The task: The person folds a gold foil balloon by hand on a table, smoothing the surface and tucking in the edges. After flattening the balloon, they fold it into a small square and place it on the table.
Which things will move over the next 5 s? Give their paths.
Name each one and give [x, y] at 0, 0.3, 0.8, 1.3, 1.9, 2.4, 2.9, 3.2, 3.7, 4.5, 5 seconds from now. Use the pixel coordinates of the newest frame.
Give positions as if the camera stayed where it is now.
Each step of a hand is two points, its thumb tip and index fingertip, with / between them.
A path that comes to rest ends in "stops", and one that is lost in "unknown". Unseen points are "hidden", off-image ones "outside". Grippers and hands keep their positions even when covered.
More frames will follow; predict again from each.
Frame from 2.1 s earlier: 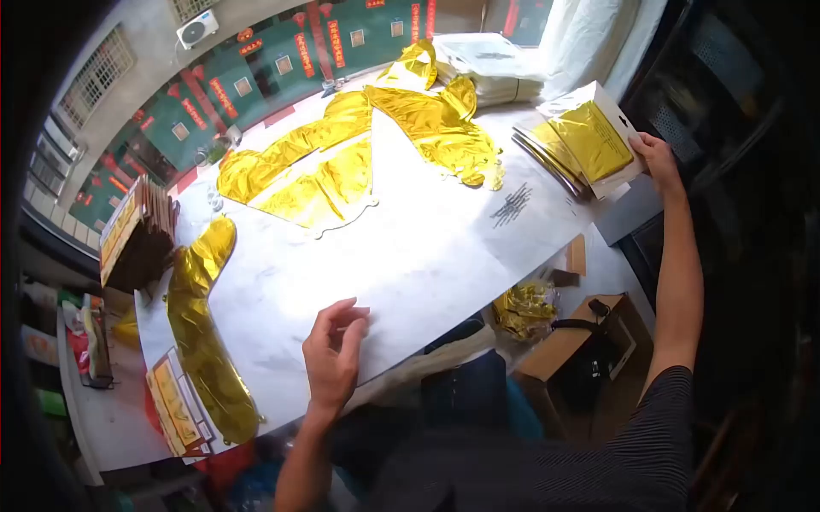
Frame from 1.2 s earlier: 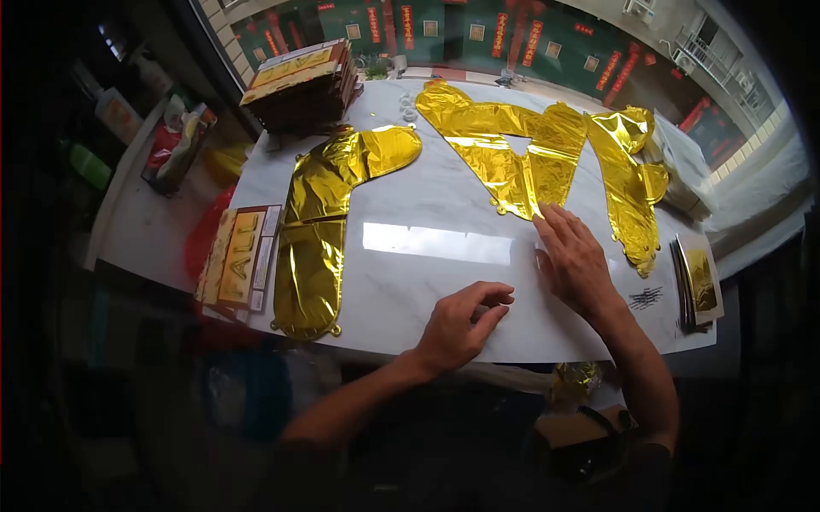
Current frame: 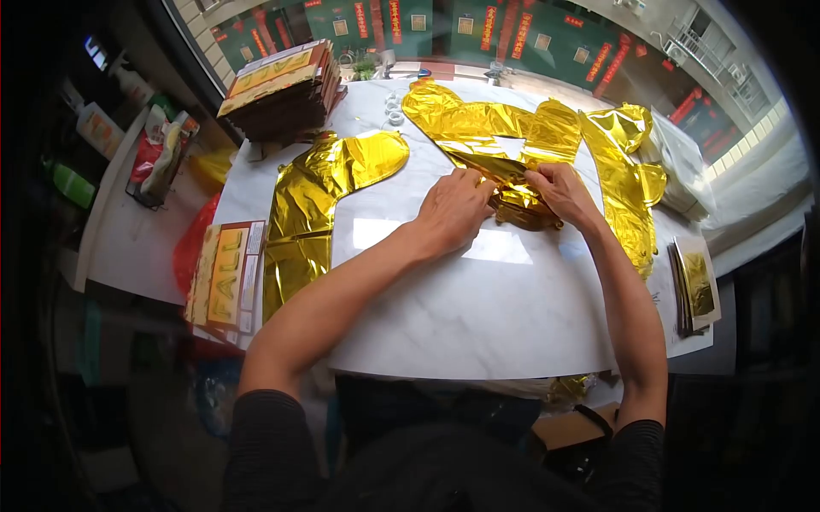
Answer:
gold foil letter A balloon: [510, 156] [498, 140] [535, 106] [626, 24] [684, 22] [575, 166] [507, 241] [489, 256] [499, 241] [444, 258] [444, 258]
left hand: [487, 213]/[488, 188] [485, 194]/[480, 187] [491, 164]/[479, 124] [493, 166]/[477, 128] [492, 162]/[473, 130] [499, 101]/[550, 135] [475, 181]/[470, 177] [416, 201]/[408, 186] [447, 283]/[445, 235] [305, 386]/[296, 380] [276, 347]/[256, 321]
right hand: [524, 177]/[532, 187] [539, 153]/[547, 168] [575, 71]/[575, 85] [666, 13]/[684, 41] unknown

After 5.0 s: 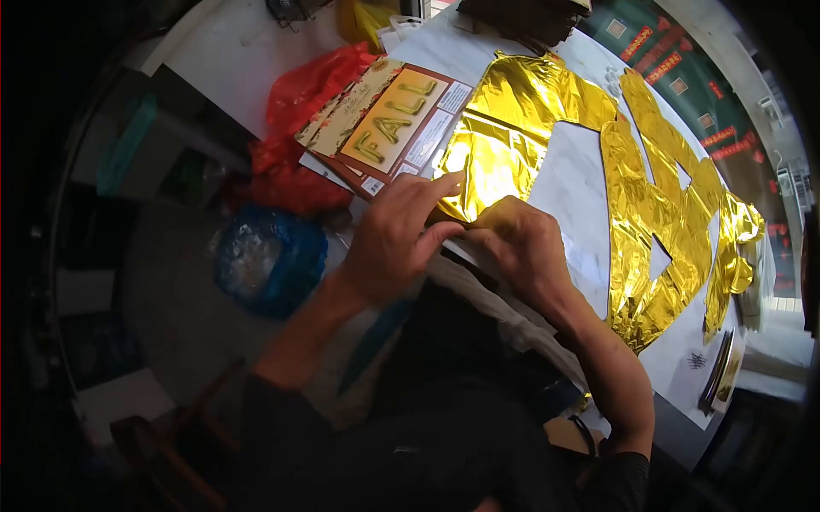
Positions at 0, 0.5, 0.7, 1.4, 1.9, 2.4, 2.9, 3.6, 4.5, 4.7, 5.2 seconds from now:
gold foil letter L balloon: [507, 128] [508, 127] [507, 127] [508, 124] [506, 123] [505, 123] [504, 122] [509, 120] outside outside [741, 137]
left hand: [453, 226]/[457, 184] [459, 195]/[465, 167] [461, 190]/[457, 169] [449, 205]/[453, 195] [453, 230]/[456, 206] [453, 204]/[449, 195] [454, 187]/[453, 184] [461, 187]/[449, 178] [544, 111]/[537, 89] [579, 81]/[550, 34] [733, 138]/[726, 138]
right hand: [479, 234]/[480, 229] [480, 257]/[479, 234] [487, 255]/[482, 240] [477, 240]/[480, 229] [477, 230]/[483, 223] [492, 214]/[491, 211] [487, 206]/[487, 205] [492, 198]/[500, 147] unknown

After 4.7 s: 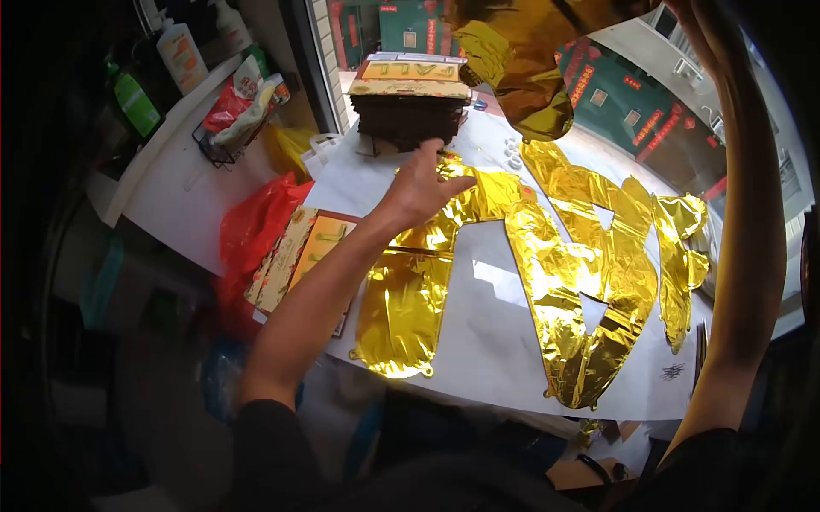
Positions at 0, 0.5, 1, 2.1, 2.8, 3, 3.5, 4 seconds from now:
gold foil letter L balloon: [525, 51] [668, 160] [694, 231] [575, 294] [572, 293] [573, 294] [576, 298] [584, 299]
left hand: [469, 182]/[435, 140] [629, 171]/[623, 174] [633, 167]/[645, 163] [583, 218]/[572, 186] [572, 219]/[564, 198] [574, 217]/[566, 198] [578, 224]/[581, 207] [562, 342]/[586, 315]

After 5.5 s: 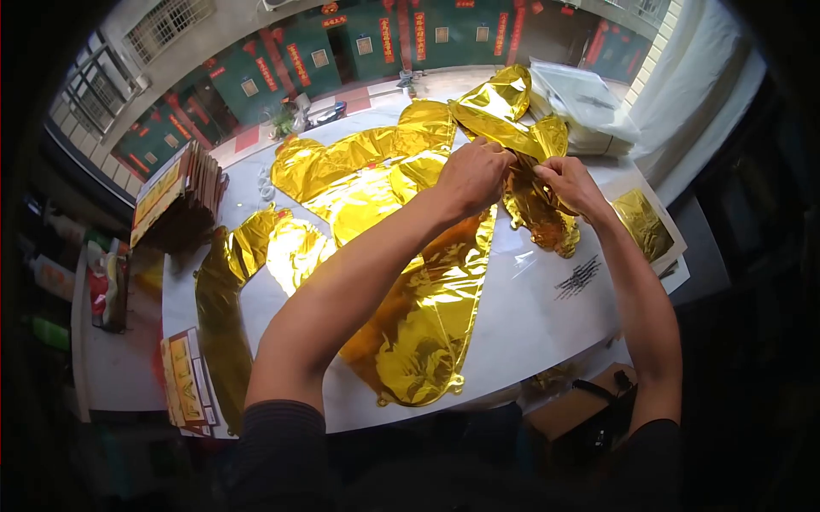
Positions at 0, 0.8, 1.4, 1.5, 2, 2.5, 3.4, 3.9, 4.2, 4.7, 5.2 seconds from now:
gold foil letter F balloon: [528, 160] [534, 89] [644, 2] [642, 17] [554, 73] [480, 125] [535, 68] [552, 65] [532, 96] [479, 68] [397, 267]
left hand: [502, 169]/[507, 163] [523, 157]/[518, 139] [531, 107]/[508, 85] [537, 78]/[499, 57] [509, 89]/[509, 65] [369, 159]/[391, 128] [450, 100]/[439, 82] [488, 135]/[476, 124] [425, 138]/[419, 128] [367, 87]/[356, 76] [335, 169]/[359, 156]
right hand: [535, 169]/[540, 181] [566, 23]/[569, 33] unknown

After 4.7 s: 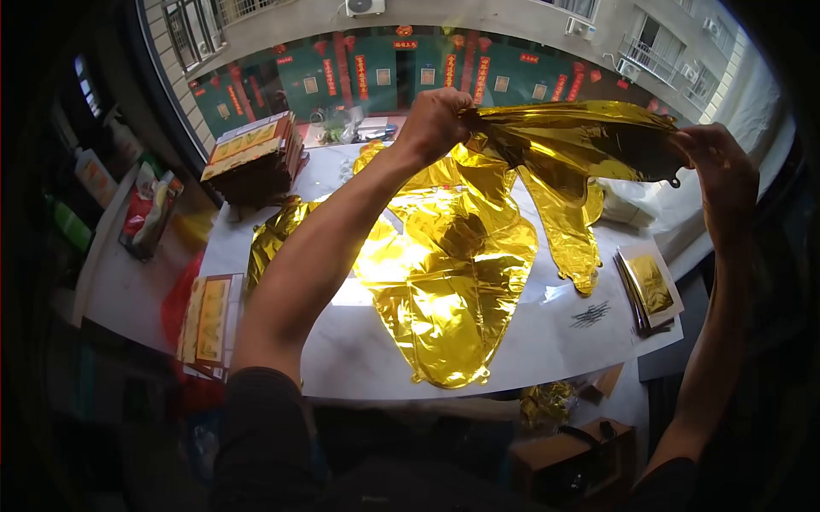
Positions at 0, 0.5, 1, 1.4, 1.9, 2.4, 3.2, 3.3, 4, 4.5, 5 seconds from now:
gold foil letter A balloon: [397, 275] [397, 275] [397, 275] [397, 275] [397, 275] [397, 275] [397, 275] [397, 275] [404, 283] [436, 288] [438, 280]
gold foil letter F balloon: [564, 138] [466, 264] [451, 284] [449, 283] [449, 276] [446, 274] [449, 277] [453, 274] [460, 270] [473, 271] [475, 270]
left hand: [477, 124]/[473, 114] [426, 179]/[445, 175] [432, 213]/[439, 203] [426, 218]/[436, 208] [424, 258]/[429, 235] [422, 323]/[429, 291] [408, 297]/[406, 261] [360, 262]/[347, 238] [369, 249]/[359, 258] [447, 247]/[445, 250] [419, 292]/[418, 248]
right hand: [679, 136]/[678, 132] [481, 360]/[468, 350] [454, 383]/[441, 376] [450, 390]/[439, 379] [436, 393]/[439, 381] [431, 398]/[438, 379] [442, 318]/[440, 300] stops

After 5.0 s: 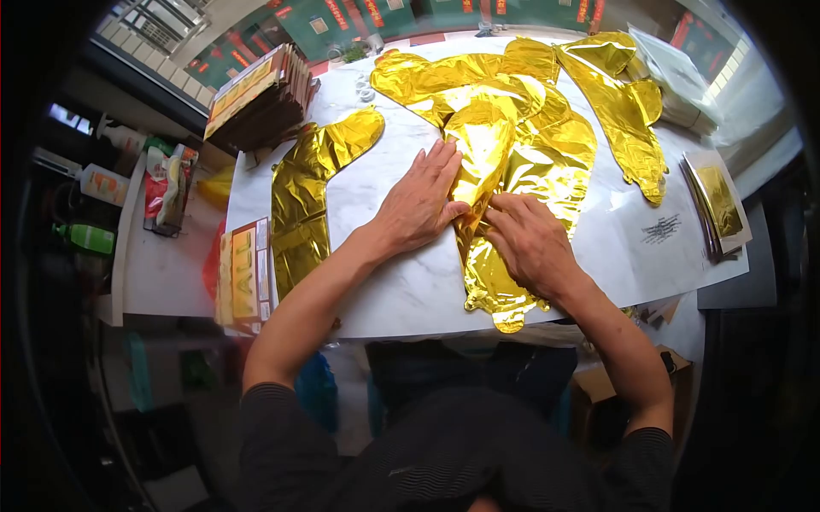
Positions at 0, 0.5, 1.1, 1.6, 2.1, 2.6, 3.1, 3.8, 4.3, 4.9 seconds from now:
gold foil letter A balloon: [487, 189] [480, 192] [485, 195] [481, 195] [490, 195] [491, 189] [476, 190] [448, 197] [455, 195] [480, 197]
gold foil letter F balloon: [528, 173] [520, 175] [523, 175] [520, 174] [531, 173] [529, 169] [516, 171] [505, 172] [510, 172] [517, 177]
left hand: [464, 203]/[456, 152] [458, 208]/[446, 157] [467, 225]/[473, 174] [466, 220]/[469, 167] [519, 165]/[490, 119] [505, 159]/[494, 133] [453, 149]/[444, 126] [396, 169]/[394, 157] [419, 156]/[417, 140] [466, 210]/[466, 161]

